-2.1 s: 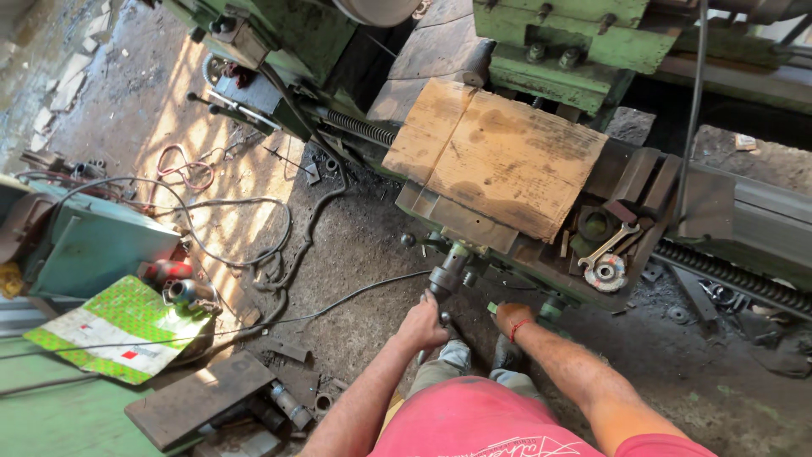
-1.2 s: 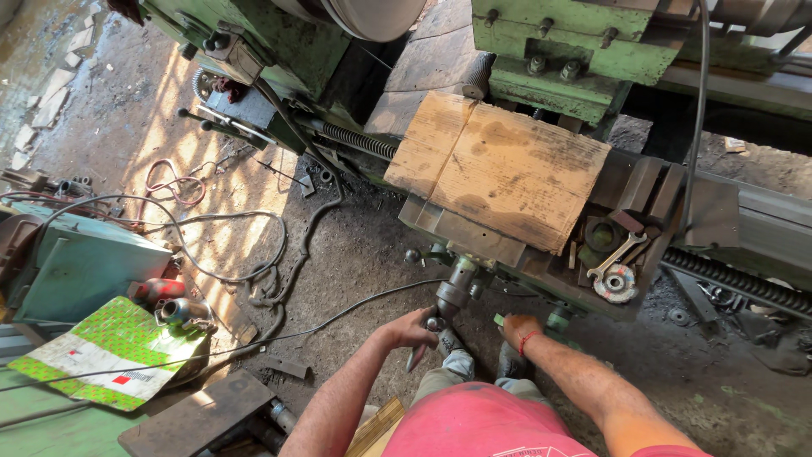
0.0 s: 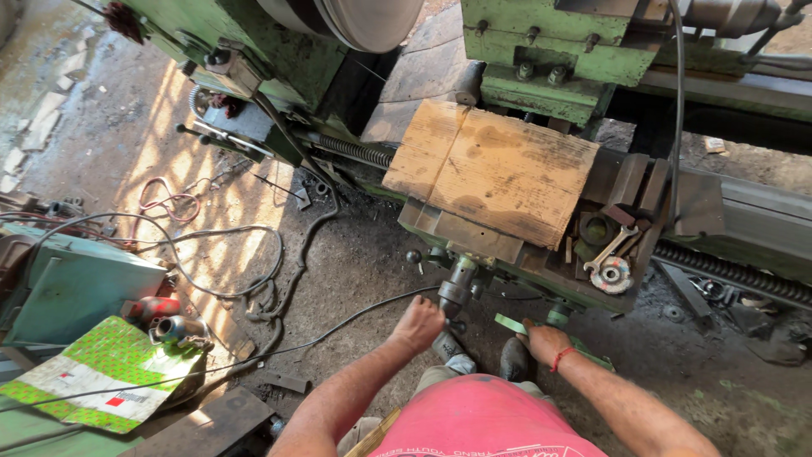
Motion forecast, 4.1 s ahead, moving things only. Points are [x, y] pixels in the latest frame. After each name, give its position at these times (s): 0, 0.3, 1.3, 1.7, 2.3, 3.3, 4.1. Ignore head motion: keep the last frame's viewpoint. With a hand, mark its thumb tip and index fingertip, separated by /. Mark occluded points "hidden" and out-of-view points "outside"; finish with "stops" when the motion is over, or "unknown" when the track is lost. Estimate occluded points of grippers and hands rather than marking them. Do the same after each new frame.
steel ball crank handle: [439, 319] [441, 321] [444, 323] [446, 323] [451, 326] [462, 325] [476, 328]
left hand: [428, 323]/[429, 317] [429, 321]/[429, 319] [429, 326]/[430, 317] [432, 330]/[432, 316] [441, 332]/[436, 320] [452, 325]/[449, 314] [460, 326]/[463, 309]
right hand: [516, 334]/[524, 323] [515, 334]/[524, 321] [516, 334]/[527, 327] [514, 333]/[526, 327] [520, 335]/[529, 324] [533, 330]/[540, 320] [552, 332]/[552, 322]

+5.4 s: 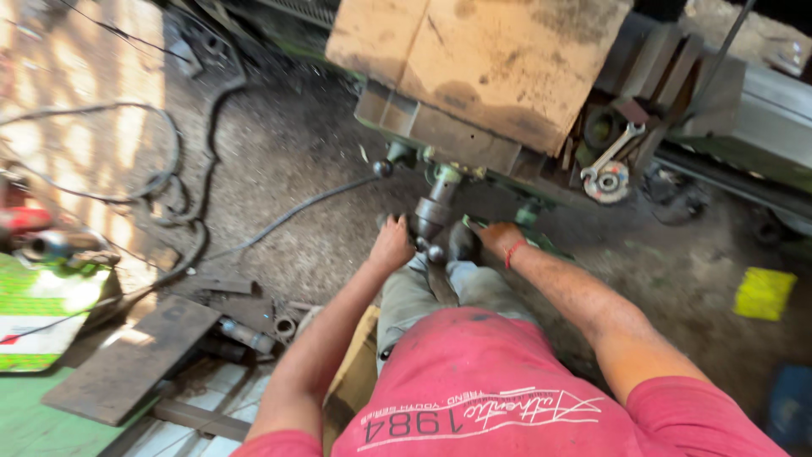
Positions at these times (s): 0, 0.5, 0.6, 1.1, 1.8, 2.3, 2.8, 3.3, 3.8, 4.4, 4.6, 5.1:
left hand: [410, 243]/[403, 213] [441, 256]/[411, 225] [439, 251]/[419, 229] [437, 248]/[420, 233] [433, 252]/[418, 240] [427, 251]/[418, 239] [419, 251]/[427, 236] [415, 248]/[428, 232] [451, 229]/[413, 215] stops

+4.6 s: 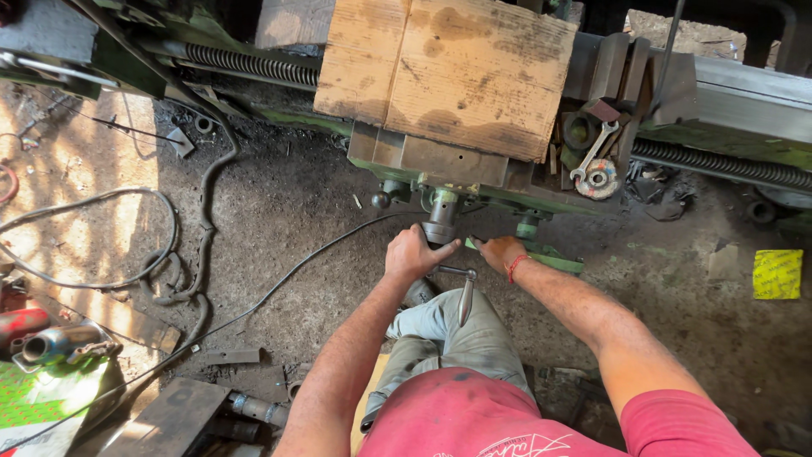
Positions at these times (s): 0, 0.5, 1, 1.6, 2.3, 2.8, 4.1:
steel ball crank handle: [448, 268] [449, 269] [443, 270] [445, 277] [454, 274] [451, 271] [422, 266]
left hand: [458, 246]/[421, 242] [456, 244]/[423, 241] [450, 242]/[427, 237] [451, 247]/[432, 242] [497, 293]/[423, 250] [478, 288]/[422, 246] [433, 283]/[428, 263]

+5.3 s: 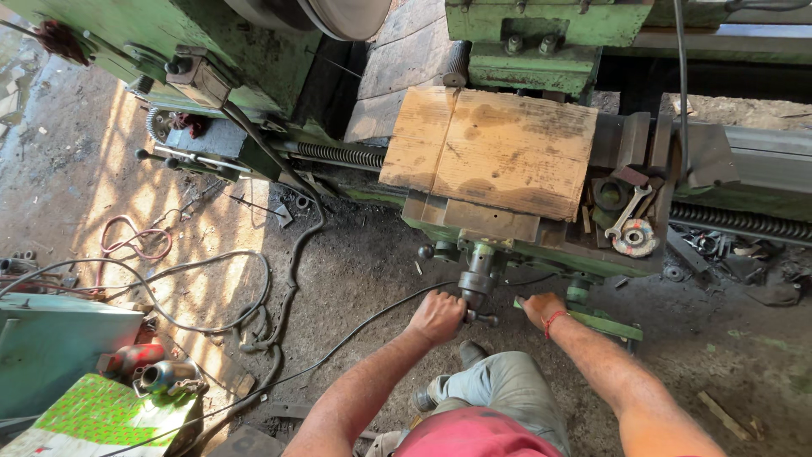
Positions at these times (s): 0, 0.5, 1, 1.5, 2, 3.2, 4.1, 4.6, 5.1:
left hand: [455, 315]/[452, 310] [460, 320]/[453, 309] [460, 323]/[452, 309] [459, 325]/[453, 309] [456, 320]/[456, 306] [492, 313]/[450, 282] [464, 312]/[462, 298] [461, 312]/[469, 302] [489, 294]/[458, 286]

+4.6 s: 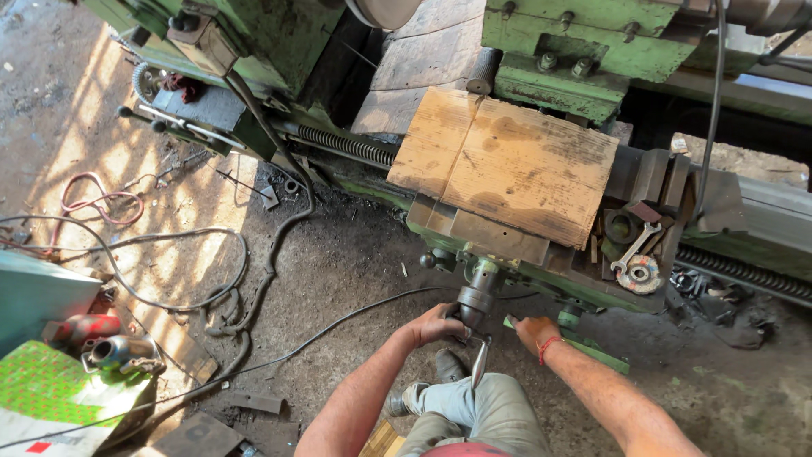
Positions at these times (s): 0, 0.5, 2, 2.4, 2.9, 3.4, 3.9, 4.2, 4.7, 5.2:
left hand: [463, 330]/[469, 319] [493, 314]/[461, 302] [485, 312]/[464, 307] [483, 312]/[469, 309] [508, 332]/[450, 298] [493, 357]/[454, 307] [483, 356]/[448, 302] [469, 353]/[464, 319] [442, 341]/[453, 315] [435, 332]/[455, 314]

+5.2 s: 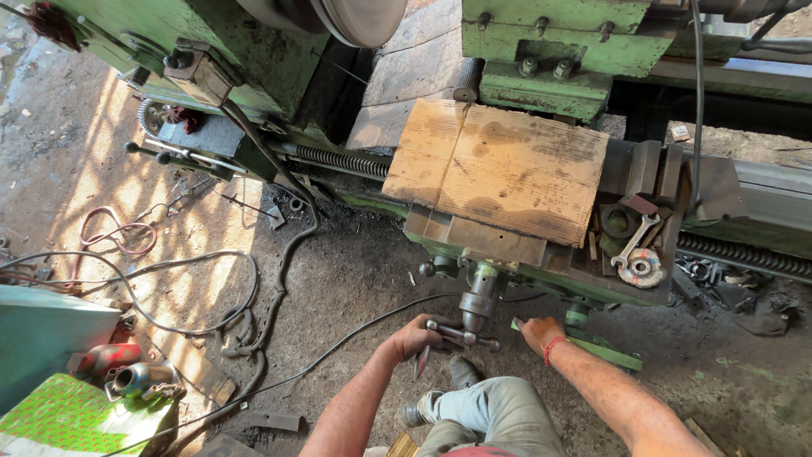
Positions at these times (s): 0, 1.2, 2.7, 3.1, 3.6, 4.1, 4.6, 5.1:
steel ball crank handle: [461, 336] [465, 331] [472, 345] [474, 345] [477, 349] stops
left hand: [439, 344]/[458, 325] [454, 325]/[451, 320] [484, 344]/[467, 326] [471, 346]/[474, 334] [460, 342]/[474, 333] [473, 342]/[496, 355] [486, 340]/[518, 368] [482, 333]/[507, 369]
right hand: [529, 327]/[514, 316] [525, 317]/[535, 323] [523, 331]/[518, 324] stops

